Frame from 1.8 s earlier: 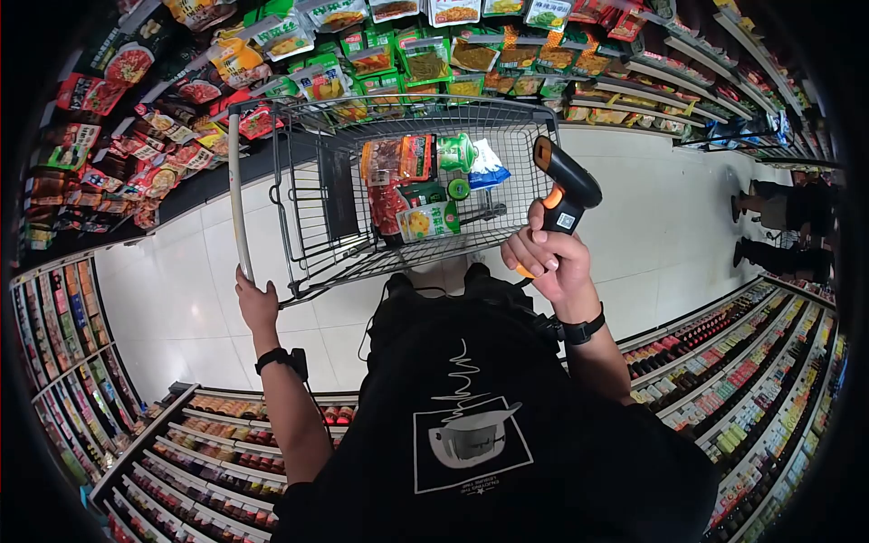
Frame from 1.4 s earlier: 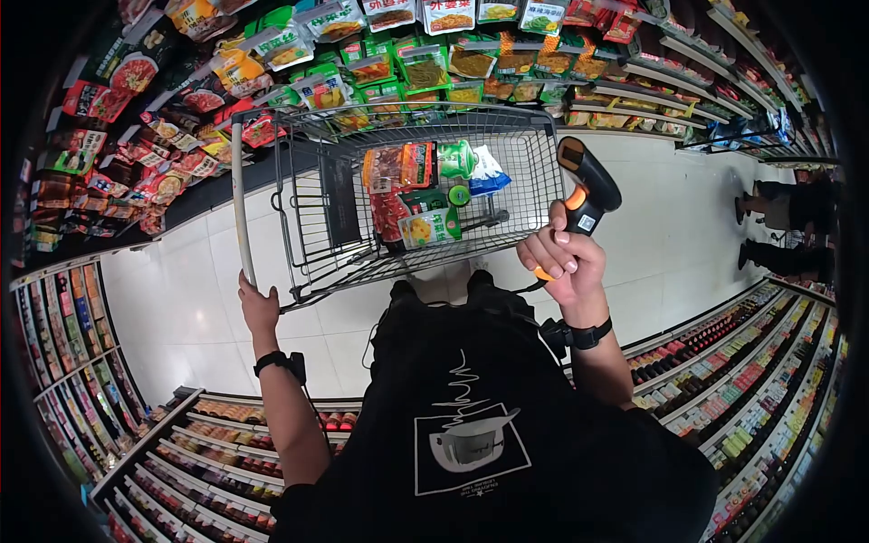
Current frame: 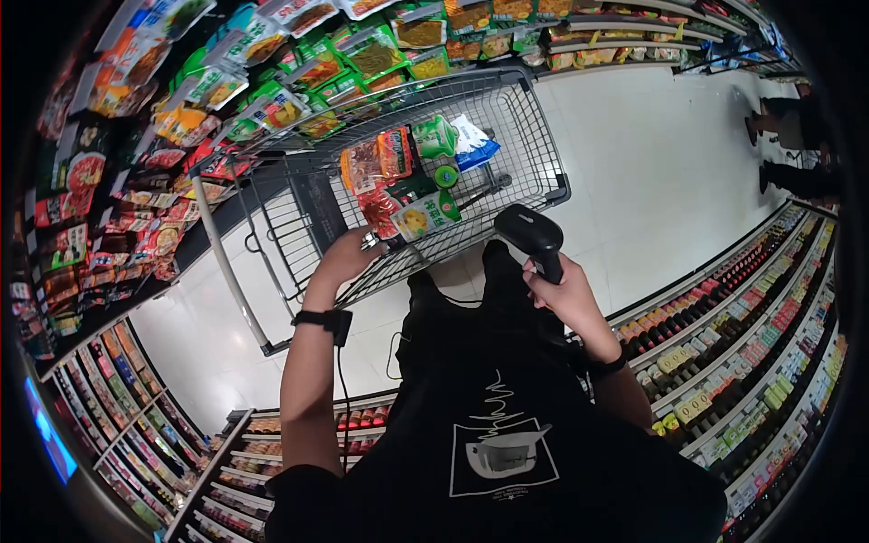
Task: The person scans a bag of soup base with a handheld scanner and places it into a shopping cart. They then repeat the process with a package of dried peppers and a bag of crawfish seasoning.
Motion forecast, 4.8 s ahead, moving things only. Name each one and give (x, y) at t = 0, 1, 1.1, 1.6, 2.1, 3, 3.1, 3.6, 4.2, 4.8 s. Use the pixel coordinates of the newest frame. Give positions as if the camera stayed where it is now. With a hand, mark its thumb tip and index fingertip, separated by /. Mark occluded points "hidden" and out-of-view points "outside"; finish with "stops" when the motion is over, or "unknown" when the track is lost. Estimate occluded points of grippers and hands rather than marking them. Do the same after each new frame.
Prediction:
black handheld barcode scanner: (532, 236) (627, 279) (628, 277) (619, 277) (591, 281) (543, 302) (542, 297) (519, 257) (514, 199) (414, 249)
orange bag of hot pot soup base: (377, 159) (377, 159) (377, 159) (385, 153) (381, 154) (384, 152) (384, 152) (367, 163) (308, 236) (344, 294)
left hand: (384, 248)/(371, 225) (471, 177)/(461, 165) (457, 167)/(445, 159) (411, 174)/(381, 150) (385, 176)/(383, 153) (367, 174)/(366, 149) (366, 171)/(364, 153) (351, 181)/(352, 188) (307, 287)/(308, 271) (343, 335)/(350, 320)
right hand: (527, 276)/(527, 269) (616, 301)/(613, 296) (617, 297)/(614, 293) (606, 296)/(604, 292) (574, 301)/(574, 296) (523, 323)/(526, 318) (522, 320)/(524, 315) (507, 293)/(507, 285) (502, 249)/(502, 241) (417, 305)/(427, 289)

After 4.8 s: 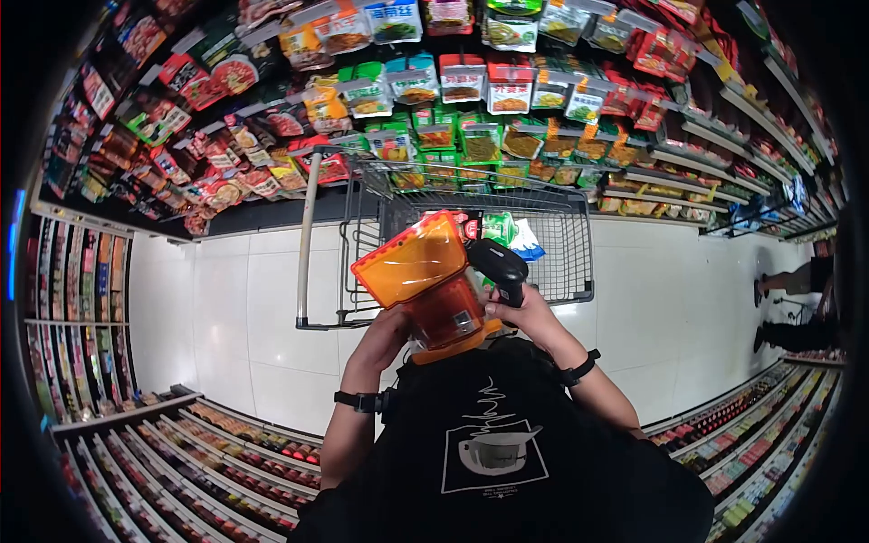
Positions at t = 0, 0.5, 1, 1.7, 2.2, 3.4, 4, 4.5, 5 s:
black handheld barcode scanner: (500, 269) (500, 267) (523, 263) (528, 267) (530, 266) (542, 265) (543, 266) (535, 264) (522, 261)
orange bag of hot pot soup base: (429, 285) (436, 281) (467, 272) (460, 283) (469, 281) (468, 266) (472, 264) (461, 268) (444, 271)
left hand: (407, 319)/(419, 310) (416, 329)/(431, 297) (451, 316)/(460, 294) (454, 322)/(459, 311) (457, 317)/(457, 318) outside (627, 526)/(677, 542) (591, 521)/outside (507, 475)/(560, 489)
right hand: (486, 308)/(495, 301) (479, 317)/(491, 302) (497, 309)/(512, 295) (501, 313)/(516, 298) (504, 309)/(519, 293) (512, 305)/(528, 292) (515, 306)/(530, 293) (508, 308)/(522, 290) (496, 305)/(510, 286)

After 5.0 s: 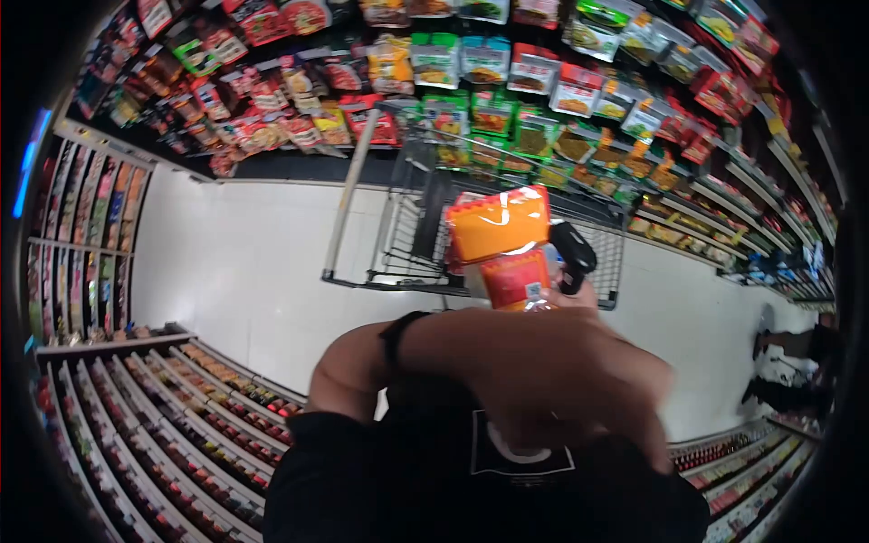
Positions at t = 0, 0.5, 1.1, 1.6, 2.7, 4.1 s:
black handheld barcode scanner: (573, 254) (579, 244) (595, 222) (587, 220) (593, 259) (362, 285)
orange bag of hot pot soup base: (504, 246) (502, 236) (513, 227) (505, 252) (457, 249) (284, 250)
left hand: (585, 446)/(644, 457) (464, 276)/(462, 259) (474, 252)/(481, 227) (468, 279)/(478, 251) (450, 269)/(445, 263) (293, 243)/(320, 250)
right hand: (541, 291)/(557, 276) (539, 284)/(555, 270) (555, 246)/(559, 242) (544, 255)/(557, 248) (571, 280)/(576, 282) (367, 304)/(374, 303)

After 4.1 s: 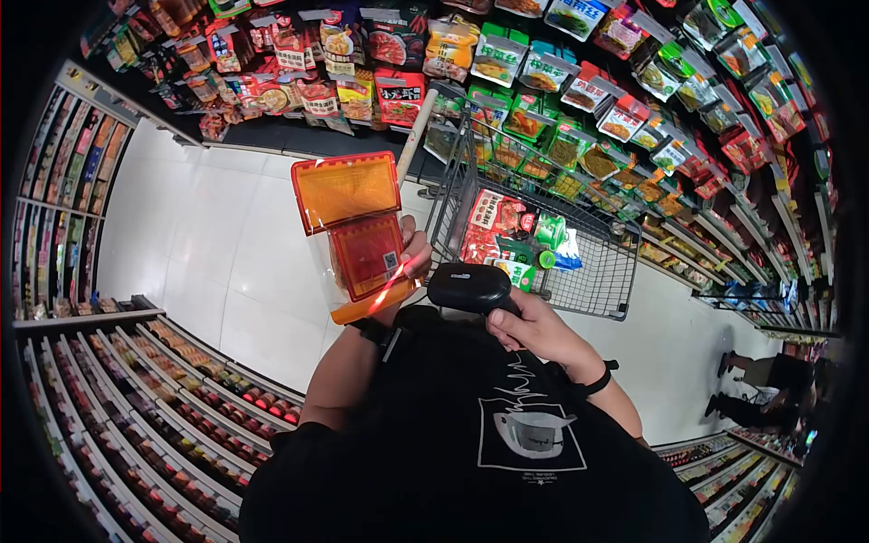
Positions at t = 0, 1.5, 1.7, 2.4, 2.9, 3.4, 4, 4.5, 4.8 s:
black handheld barcode scanner: (472, 291) (512, 283) (501, 279) (491, 271) (488, 273) (487, 268) (498, 262) (569, 274) (551, 277)
orange bag of hot pot soup base: (354, 235) (386, 205) (375, 205) (362, 211) (361, 210) (359, 206) (368, 211) (384, 223) (449, 223)
left hand: (369, 228)/(403, 240) (392, 201)/(437, 212) (361, 211)/(426, 214) (382, 207)/(408, 217) (366, 208)/(406, 215) (372, 197)/(404, 209) (387, 201)/(411, 217) (373, 206)/(403, 217) (424, 216)/(416, 210)
right hand: (488, 314)/(479, 310) (523, 305)/(511, 315) (512, 302)/(499, 311) (502, 292)/(492, 304) (498, 299)/(488, 303) (499, 288)/(484, 297) (508, 280)/(506, 298) (556, 288)/(553, 288) (534, 296)/(535, 291)

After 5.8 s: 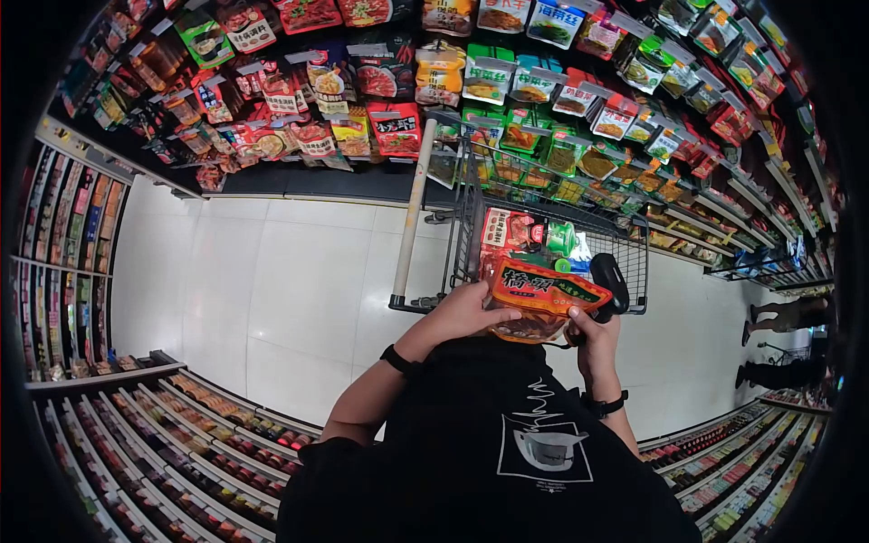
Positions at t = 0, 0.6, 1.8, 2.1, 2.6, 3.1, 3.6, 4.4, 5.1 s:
black handheld barcode scanner: (608, 285) (598, 290) (595, 316) (603, 331) (626, 388) (621, 449) (616, 467) (348, 455) (207, 361)
orange bag of hot pot soup base: (543, 300) (529, 302) (528, 324) (541, 335) (570, 390) (579, 452) (571, 471) (314, 467) (200, 397)
wire shopping cart: (534, 244) (534, 244) (529, 252) (529, 250) (536, 254) (538, 274) (529, 293) (512, 308) (512, 308)
left hand: (509, 317)/(506, 293) (480, 299)/(479, 284) (424, 261)/(406, 241) (418, 266)/(407, 249) (410, 280)/(402, 242) (412, 325)/(403, 291) (418, 369)/(404, 339) (308, 481)/(306, 441) (216, 420)/(211, 396)
right hand: (571, 310)/(582, 294) (561, 313)/(572, 302) (561, 338)/(575, 316) (570, 351)/(582, 333) (593, 404)/(602, 393) (593, 464)/(600, 455) (586, 481)/(591, 475) (335, 485)/(339, 462) (205, 396)/(208, 374)

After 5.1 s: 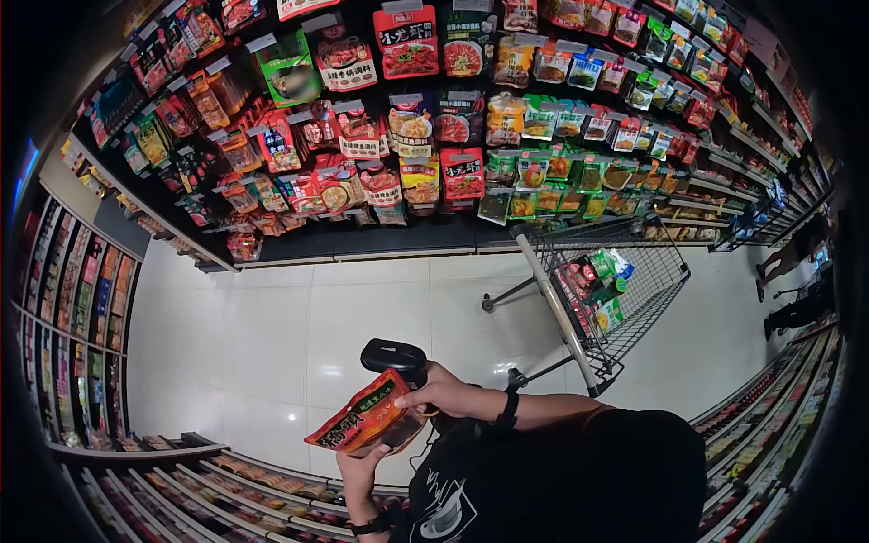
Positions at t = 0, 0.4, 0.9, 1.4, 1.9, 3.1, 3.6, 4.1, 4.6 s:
black handheld barcode scanner: (395, 361) (319, 279) (318, 263) (274, 272) (232, 278) (255, 269) (269, 266) stops
orange bag of hot pot soup base: (368, 419) (290, 337) (285, 315) (254, 310) (224, 311) (225, 291) (234, 284) stops
left hand: (389, 446)/(369, 424) (297, 372)/(288, 371) (285, 345)/(282, 339) (243, 337)/(245, 323) (218, 335)/(225, 323) (216, 306)/(225, 297) (224, 302)/(234, 294) stops
right hand: (397, 404)/(389, 382) (313, 315)/(313, 303) (305, 295)/(311, 284) (261, 308)/(269, 296) (221, 310)/(233, 294) (242, 293)/(254, 282) (256, 290)/(265, 277) stops

